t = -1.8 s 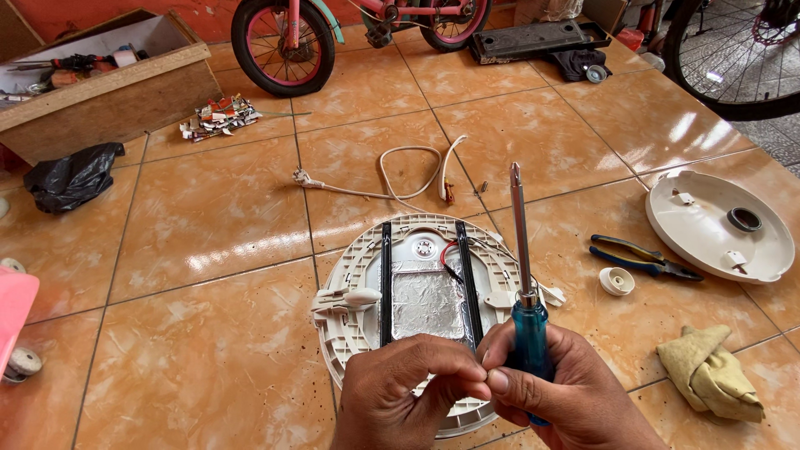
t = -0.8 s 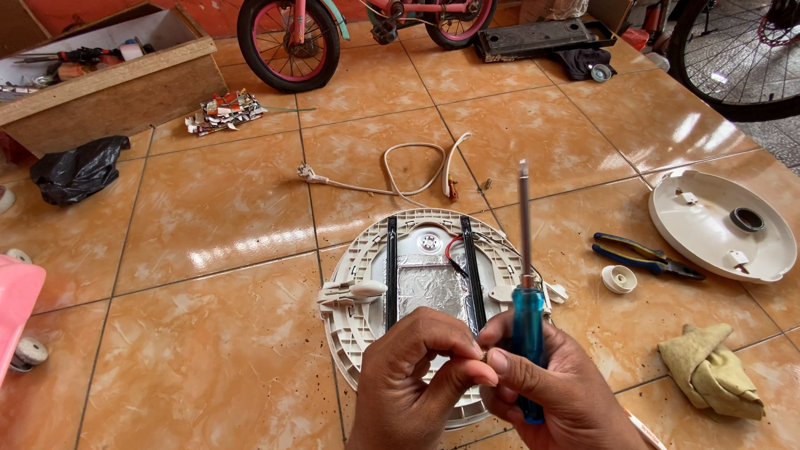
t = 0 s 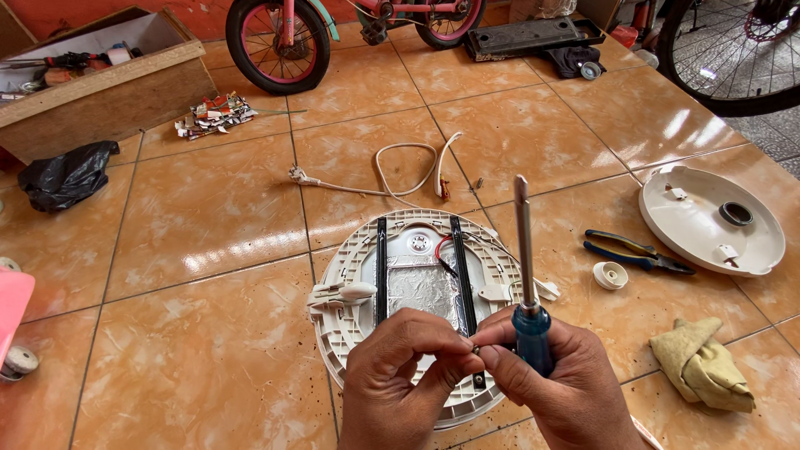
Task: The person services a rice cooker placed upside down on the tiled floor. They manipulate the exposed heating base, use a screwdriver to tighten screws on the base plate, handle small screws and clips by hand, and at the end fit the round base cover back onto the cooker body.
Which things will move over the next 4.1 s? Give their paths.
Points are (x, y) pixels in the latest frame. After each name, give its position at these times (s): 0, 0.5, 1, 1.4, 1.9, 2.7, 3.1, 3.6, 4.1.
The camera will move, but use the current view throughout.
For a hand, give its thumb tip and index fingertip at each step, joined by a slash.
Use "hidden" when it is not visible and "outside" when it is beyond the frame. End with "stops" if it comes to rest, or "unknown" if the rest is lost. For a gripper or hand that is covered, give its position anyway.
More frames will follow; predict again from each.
blue-handled screwdriver: (530, 307) (513, 297) (506, 322) (504, 332) (522, 329) (545, 300) (552, 257) (523, 149) (504, 160)
small metal screw: (475, 350) (474, 356) (385, 295) (378, 292) (393, 305) (413, 313) (432, 299) (455, 216) (452, 222)
left hand: (475, 360)/(462, 347) (468, 365)/(459, 349) (371, 299)/(385, 296) (362, 295)/(372, 289) (383, 303)/(386, 300) (405, 324)/(408, 312) (427, 311)/(425, 301) (453, 214)/(476, 164) (439, 218)/(466, 173)
right hand: (491, 357)/(483, 350) (485, 356)/(481, 356) (545, 354)/(534, 319) (542, 356)/(534, 325) (572, 371)/(579, 324) (644, 283)/(666, 257) (663, 222)/(673, 182) (552, 95)/(581, 66) (519, 109)/(548, 84)

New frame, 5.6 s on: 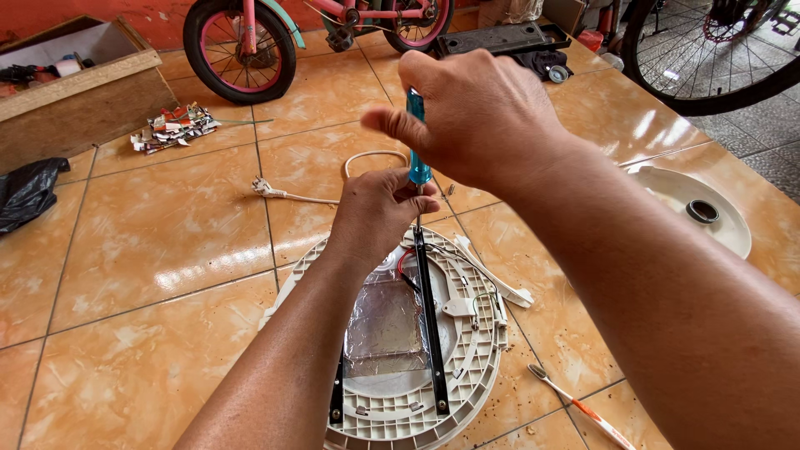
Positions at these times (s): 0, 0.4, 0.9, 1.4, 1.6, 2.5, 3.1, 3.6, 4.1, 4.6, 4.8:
blue-handled screwdriver: (419, 172) (424, 170) (430, 168) (423, 168) (422, 166) (427, 166) (418, 167) (482, 172) (492, 207) (477, 210) (479, 208)
left hand: (432, 200)/(431, 186) (432, 198)/(427, 188) (435, 197)/(434, 177) (426, 190)/(427, 171) (430, 196)/(426, 164) (429, 190)/(432, 188) (428, 194)/(429, 192) (458, 182)/(458, 178) (429, 207)/(434, 205) (420, 201)/(428, 200) (420, 199)/(427, 198)
right hand: (379, 127)/(435, 100) (403, 127)/(452, 99) (398, 116)/(459, 91) (424, 114)/(448, 92) (395, 101)/(471, 124) (406, 114)/(461, 91) (398, 110)/(431, 85) (531, 183)/(547, 154) (509, 219)/(508, 206) (489, 219)/(491, 209) (490, 216)/(492, 208)

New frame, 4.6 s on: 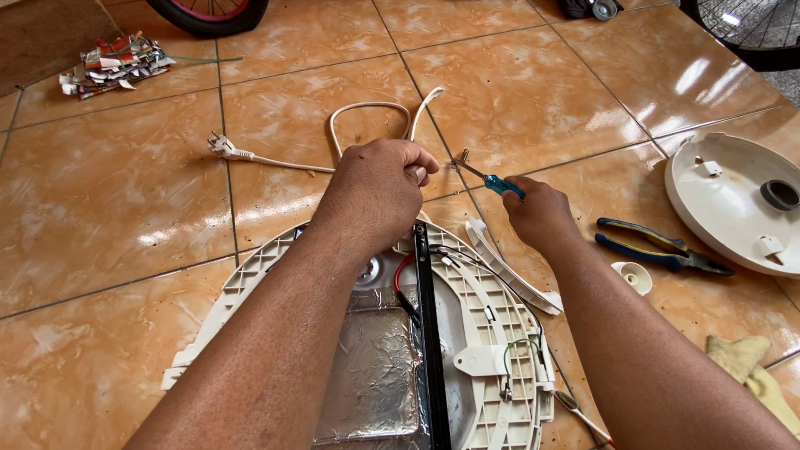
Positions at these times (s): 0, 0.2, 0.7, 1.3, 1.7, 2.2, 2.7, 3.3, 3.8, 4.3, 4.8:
blue-handled screwdriver: (492, 183) (495, 180) (549, 155) (595, 228) (581, 286) (572, 294) (532, 356) (543, 346) (548, 368) (548, 368) (559, 366)
small metal screw: (456, 161) (457, 158) (487, 111) (509, 162) (400, 312) hidden outside outside outside outside hidden
left hand: (421, 174)/(432, 172) (422, 172)/(431, 170) (422, 165)/(419, 144) (420, 128)/(466, 145) (371, 239)/(384, 201) (404, 406)/(370, 320) (430, 388)/(394, 339) (385, 380)/(339, 328) (407, 413)/(342, 330) (411, 416)/(354, 315) (417, 448)/(314, 343)
right hand: (507, 194)/(509, 181) (510, 192)/(511, 180) (592, 178)/(571, 166) (701, 285)/(659, 243) (709, 340)/(660, 288) (495, 389)/(509, 367) (464, 407)/(469, 393) (446, 415)/(434, 390) (453, 423)/(448, 395) (452, 427)/(447, 395) (461, 420)/(452, 384)

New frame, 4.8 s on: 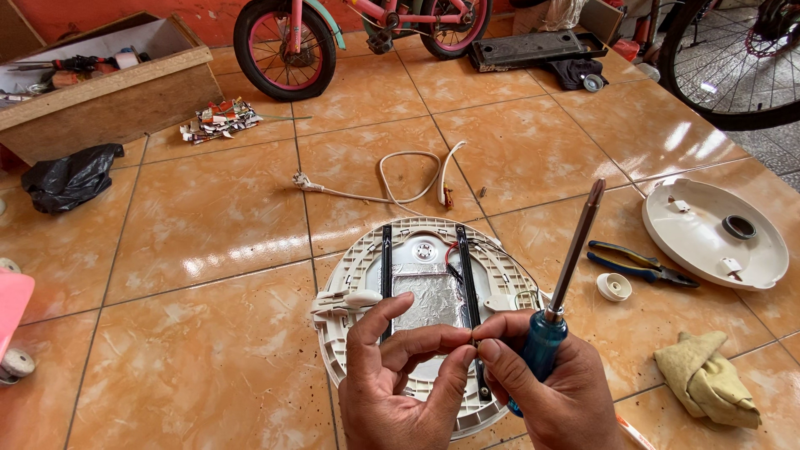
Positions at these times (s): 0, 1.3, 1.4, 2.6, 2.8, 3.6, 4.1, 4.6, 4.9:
blue-handled screwdriver: (551, 318) (531, 308) (530, 310) (417, 180) (406, 182) (397, 187) (397, 189) (402, 189) (407, 188)
small metal screw: (476, 342) (465, 341) (465, 340) hidden hidden hidden hidden hidden (406, 227)
left hand: (467, 353)/(405, 294) (454, 341)/(439, 319) (455, 341)/(437, 316) (416, 309)/(400, 277) (416, 309)/(402, 279) (419, 308)/(408, 281) (420, 308)/(409, 279) (383, 228)/(382, 212) (404, 223)/(403, 216)
right hand: (491, 351)/(483, 336) (481, 347)/(475, 336) (481, 347)/(476, 337) (411, 217)/(411, 216) (406, 218)/(404, 216) (404, 221)/(404, 220) (403, 219)/(405, 222) (407, 220)/(411, 214) (406, 224)/(423, 211)

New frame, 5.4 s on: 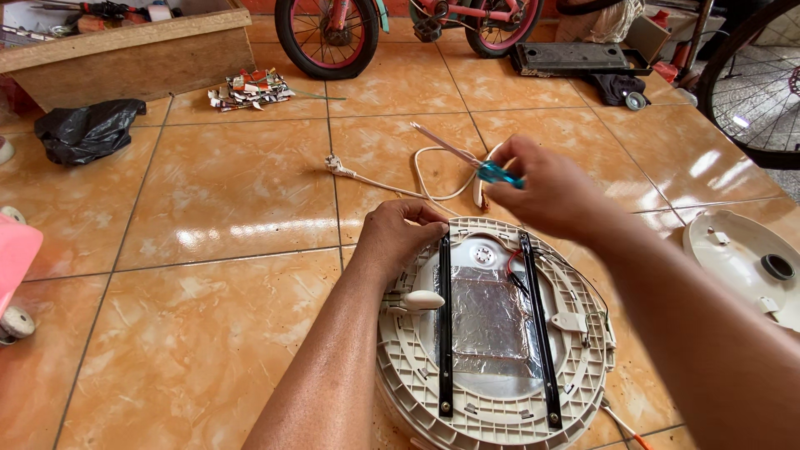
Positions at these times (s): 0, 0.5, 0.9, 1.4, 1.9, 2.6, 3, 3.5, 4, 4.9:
blue-handled screwdriver: (485, 169) (532, 196) (519, 192) (479, 181) (467, 164) stops
left hand: (444, 231)/(444, 226) (441, 231)/(443, 226) (441, 232)/(443, 227) (440, 231)/(445, 226) (442, 229)/(444, 224) (470, 190)/(462, 180) (468, 190)/(467, 166) (466, 183)/(469, 154) (468, 186)/(464, 161) (465, 191)/(463, 181)
right hand: (486, 191)/(498, 173) (563, 209)/(541, 187) (558, 200)/(531, 182) (522, 165)/(516, 170) (452, 138)/(468, 113) (461, 89)/(478, 69) (451, 101)/(518, 104) (477, 99)/(496, 85) (465, 103)/(491, 85) (470, 108)/(458, 81)

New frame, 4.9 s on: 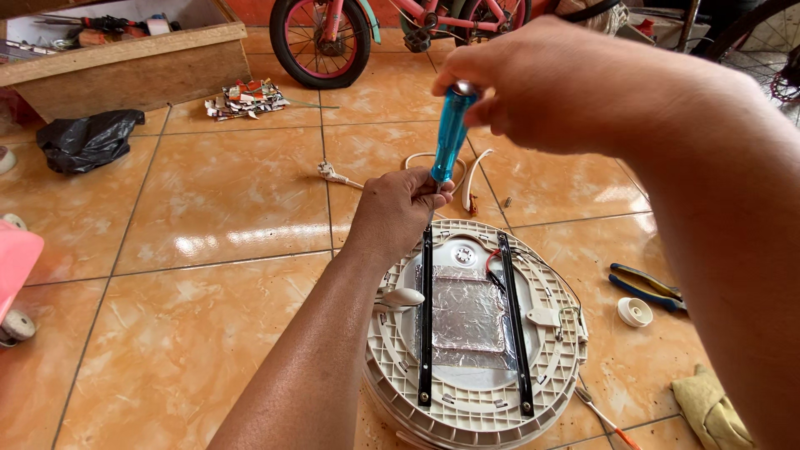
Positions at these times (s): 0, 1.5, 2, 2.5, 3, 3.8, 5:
blue-handled screwdriver: (442, 167) (441, 166) (441, 162) (669, 190) (616, 372) (601, 373) (604, 366)
left hand: (448, 196)/(446, 187) (443, 196)/(443, 195) (384, 291)/(386, 259) (394, 325)/(370, 265) (392, 328)/(351, 286) (384, 344)/(344, 299) (358, 315)/(357, 281)
right hand: (444, 120)/(435, 94) (431, 105)/(474, 110) (423, 124)/(449, 135) outside/(727, 144) (579, 332)/(569, 330) (563, 336)/(559, 317) (575, 329)/(566, 308)

